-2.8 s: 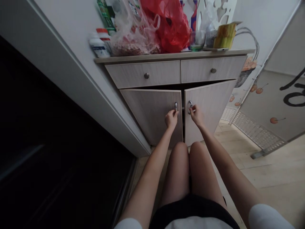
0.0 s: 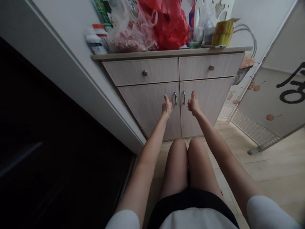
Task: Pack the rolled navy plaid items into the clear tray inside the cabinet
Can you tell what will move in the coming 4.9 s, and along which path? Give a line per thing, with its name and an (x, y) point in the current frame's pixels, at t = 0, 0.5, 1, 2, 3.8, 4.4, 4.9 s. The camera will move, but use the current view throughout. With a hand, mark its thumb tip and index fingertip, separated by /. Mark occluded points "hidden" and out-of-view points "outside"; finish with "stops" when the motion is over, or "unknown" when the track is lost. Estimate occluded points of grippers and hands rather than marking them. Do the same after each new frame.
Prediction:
left wood-grain cabinet door: (153, 111) (153, 111) (153, 111) (153, 115) (109, 133) stops
right wood-grain cabinet door: (204, 106) (204, 106) (204, 106) (209, 109) (250, 118) (251, 116) (251, 116)

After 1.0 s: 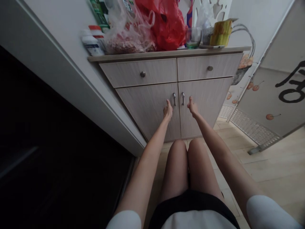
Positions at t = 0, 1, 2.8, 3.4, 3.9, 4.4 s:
left wood-grain cabinet door: (152, 113) (152, 117) (107, 136) stops
right wood-grain cabinet door: (203, 107) (208, 110) (250, 119) (251, 116) stops
left hand: (168, 99)/(173, 111) (168, 117)/(167, 116) (134, 139)/(131, 133) (175, 101)/(176, 101) (175, 100)/(176, 102) (177, 108)/(178, 109)
right hand: (190, 97)/(187, 107) (194, 111)/(193, 111) (272, 133)/(280, 128) (200, 98)/(198, 97) (199, 98)/(198, 98) (205, 104)/(206, 106)

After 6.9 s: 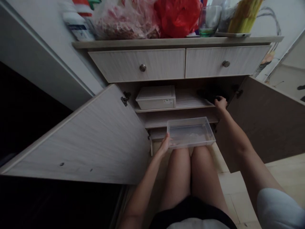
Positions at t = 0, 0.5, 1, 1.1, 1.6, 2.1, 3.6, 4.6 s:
rolled dark patterned umbrella: (209, 97) (192, 125) (189, 128) stops
rolled navy plaid umbrella: hidden (217, 93) (217, 93) (217, 93) (217, 93) (216, 94) (190, 134) (190, 133)
right hand: (215, 100)/(215, 97) (208, 122)/(205, 119) (205, 128)/(200, 125) (205, 128)/(201, 125) (214, 101)/(217, 96) (216, 100)/(216, 97) (204, 134)/(202, 130) unknown

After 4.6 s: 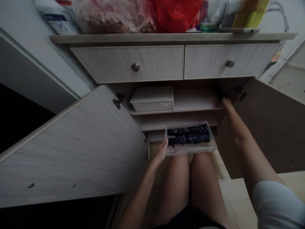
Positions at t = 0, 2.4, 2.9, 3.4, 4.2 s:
clear plastic tray: (190, 138) (190, 138) (191, 138) (190, 137) (208, 118)
white plastic drawer case: (152, 100) (152, 100) (154, 101) (156, 102) (157, 116)
rolled dark patterned umbrella: (188, 130) (189, 131) (189, 131) (190, 130) (207, 110)
rolled navy plaid umbrella: (190, 139) (190, 139) (191, 139) (190, 138) (208, 117)
rolled navy blue umbrella: hidden (192, 149) (192, 148) (192, 147) (209, 125)
left hand: (168, 137)/(170, 137) (162, 129)/(165, 129) unknown

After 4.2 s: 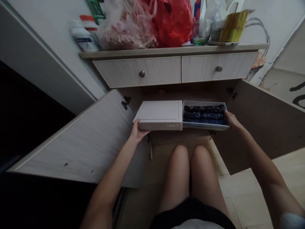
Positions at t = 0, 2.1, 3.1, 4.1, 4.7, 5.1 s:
white plastic drawer case: (159, 115) (182, 102) (182, 98) (180, 94) stops
left hand: (139, 120)/(141, 119) (171, 107)/(166, 108) (177, 105)/(174, 97) (177, 100)/(173, 92) (173, 100)/(171, 93) (136, 157)/(137, 161)
right hand: (223, 109)/(221, 113) (204, 92)/(201, 91) (187, 103)/(188, 95) (186, 97)/(187, 91) (190, 96)/(190, 91) (254, 144)/(254, 142)

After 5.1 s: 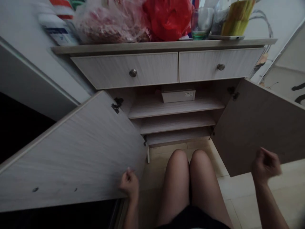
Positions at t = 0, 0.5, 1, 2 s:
left wood-grain cabinet door: (83, 159) (87, 154) (114, 150) (150, 121)
right wood-grain cabinet door: (262, 126) (259, 129) (241, 128) (209, 112)
left hand: (130, 167)/(131, 170) (26, 213)/(48, 186) (101, 181)/(102, 176) (175, 117)/(175, 118)
right hand: (260, 150)/(259, 148) outside/(297, 140) (261, 152)/(253, 150) (189, 114)/(189, 117)

